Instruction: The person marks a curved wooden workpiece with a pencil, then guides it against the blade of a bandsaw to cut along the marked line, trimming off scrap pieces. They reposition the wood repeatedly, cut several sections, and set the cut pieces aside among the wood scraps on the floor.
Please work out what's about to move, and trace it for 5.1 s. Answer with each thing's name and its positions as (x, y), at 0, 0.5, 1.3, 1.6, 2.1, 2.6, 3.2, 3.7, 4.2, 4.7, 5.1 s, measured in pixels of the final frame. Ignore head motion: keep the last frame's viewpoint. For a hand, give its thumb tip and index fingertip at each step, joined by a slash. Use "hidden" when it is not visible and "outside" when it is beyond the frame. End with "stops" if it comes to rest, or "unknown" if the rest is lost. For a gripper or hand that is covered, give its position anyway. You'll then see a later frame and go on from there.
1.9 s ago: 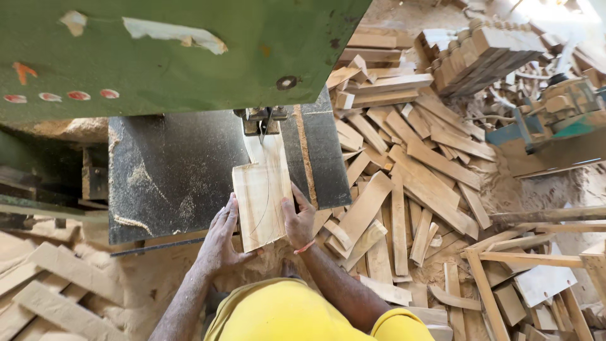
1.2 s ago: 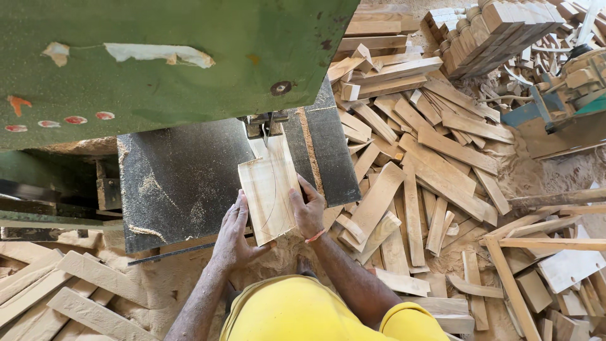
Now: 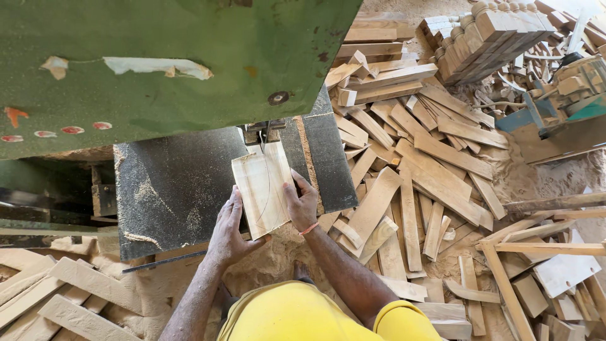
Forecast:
curved wooden workpiece: (264, 188) (265, 185) (264, 181) (263, 180) (262, 176) (262, 173) (263, 167) (262, 164) (263, 161) stops
left hand: (268, 237)/(234, 189) (270, 233)/(234, 185) (270, 223)/(233, 180) (272, 221)/(233, 179) (277, 214)/(234, 176) (277, 209)/(233, 173) (279, 202)/(232, 169) (279, 196)/(232, 166) (281, 190)/(233, 163) (282, 185)/(233, 161) (236, 164)/(216, 148)
right hand: (286, 184)/(287, 172) (286, 178)/(286, 166) (286, 168)/(285, 158) (285, 165)/(284, 155) (284, 158)/(281, 151) (283, 153)/(280, 147) (282, 147)/(280, 140) (281, 141)/(279, 136) (281, 135)/(278, 136) (281, 133)/(280, 138) (279, 130)/(278, 136)

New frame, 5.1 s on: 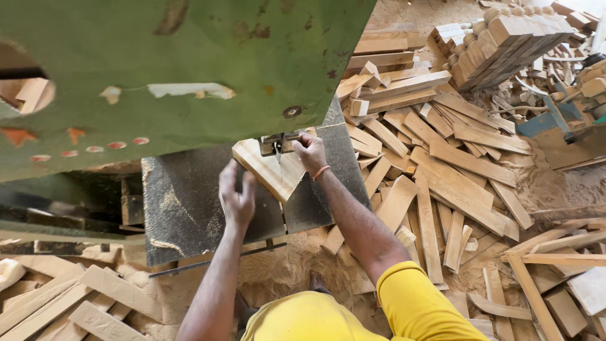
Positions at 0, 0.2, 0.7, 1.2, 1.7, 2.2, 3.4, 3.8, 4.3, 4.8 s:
left hand: (253, 174)/(234, 159) (239, 139)/(235, 137) (240, 146)/(240, 144) (210, 140)/(212, 144) (184, 127)/(188, 127) (252, 174)/(231, 158) (249, 168)/(221, 155) (251, 170)/(225, 148) stops

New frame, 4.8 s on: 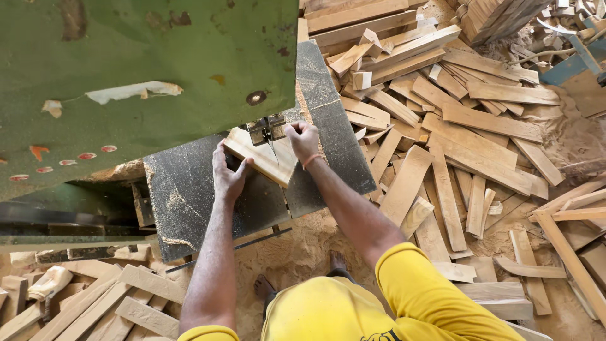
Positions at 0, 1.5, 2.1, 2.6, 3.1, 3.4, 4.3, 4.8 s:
curved wooden workpiece: (270, 155) (270, 152) (277, 148) (275, 145) stops
left hand: (254, 158)/(224, 138) (255, 151)/(220, 136) (257, 148)/(224, 131) (254, 143)/(222, 127) (254, 141)/(221, 126) (254, 140)/(219, 126) (253, 138)/(216, 127) (253, 144)/(218, 131)
right hand: (286, 125)/(285, 128) (285, 116)/(284, 121) (292, 116)/(292, 120) (292, 113)/(293, 119) (291, 112)/(292, 119) (290, 111)/(291, 117) (277, 107)/(283, 111) (275, 108)/(277, 112)

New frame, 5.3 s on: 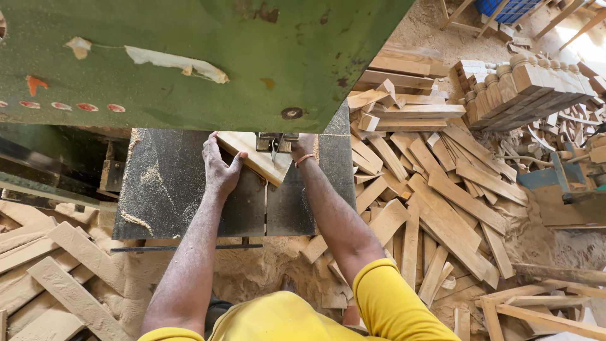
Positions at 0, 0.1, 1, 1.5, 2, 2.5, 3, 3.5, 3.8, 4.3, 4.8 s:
curved wooden workpiece: (267, 159) (267, 159) (271, 158) (275, 157) (288, 143) (315, 168) (324, 193) (321, 193) (322, 202) (327, 237) (332, 249)
left hand: (251, 149)/(215, 127) (251, 148)/(215, 126) (248, 144)/(218, 130) (247, 137)/(220, 120) (244, 126)/(234, 117) (240, 133)/(228, 122) (191, 152)/(195, 156) (273, 295)/(275, 258) (295, 302)/(302, 279) (305, 320)/(313, 288) (304, 256)/(296, 232)
right hand: (285, 119)/(289, 118) (292, 116)/(291, 116) (295, 105)/(299, 97) (294, 95)/(286, 91) (296, 82)/(289, 81) (310, 162)/(321, 156) (332, 218)/(341, 215) (327, 229)/(335, 229) (341, 256)/(325, 247) (333, 307)/(313, 307) (347, 317)/(325, 316)

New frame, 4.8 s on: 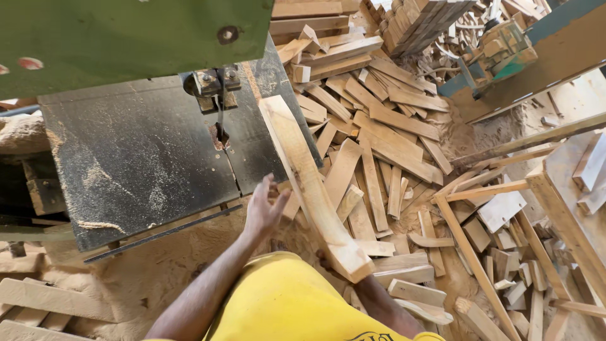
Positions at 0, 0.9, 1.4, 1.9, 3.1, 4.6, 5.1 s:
curved wooden workpiece: (309, 185) (313, 192) (292, 152) (281, 144) (283, 91) (278, 86) (276, 81)
left hand: (287, 192)/(272, 177) (297, 173)/(281, 155) (278, 235)/(270, 215) (244, 216)/(238, 212) (213, 138)/(209, 139) (206, 141)/(203, 143) (203, 139)/(200, 139)
right hand: (339, 234)/(321, 240) (355, 241)/(338, 243) (311, 200)/(307, 197) (272, 217)/(288, 179) (259, 157)/(254, 124) (254, 161)/(246, 126) (252, 160)/(242, 124)

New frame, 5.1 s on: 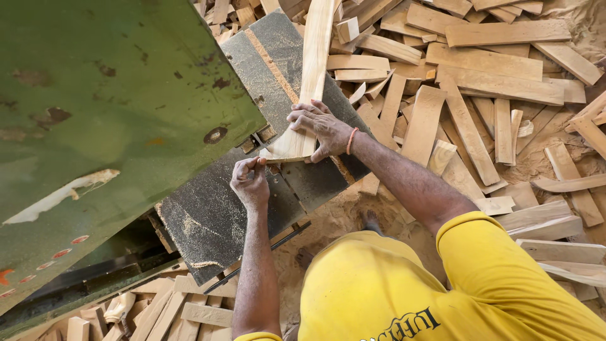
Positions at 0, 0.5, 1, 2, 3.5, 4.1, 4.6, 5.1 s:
curved wooden workpiece: (313, 71) (310, 71) (307, 69) (340, 126) (376, 189) (368, 184) stops
small wooden offcut block: hidden hidden (259, 152) (265, 165) stops
left hand: (262, 158)/(259, 159) (259, 156)/(256, 157) (257, 153)/(252, 160) (316, 242)/(295, 229) (362, 173)/(350, 176) (350, 166)/(342, 169) stops
right hand: (313, 163)/(293, 131) (311, 160)/(289, 128) (308, 158)/(286, 126) (332, 222)/(312, 183) (457, 216)/(453, 187) (451, 215)/(445, 184) (452, 217)/(447, 184) (449, 218)/(443, 187)

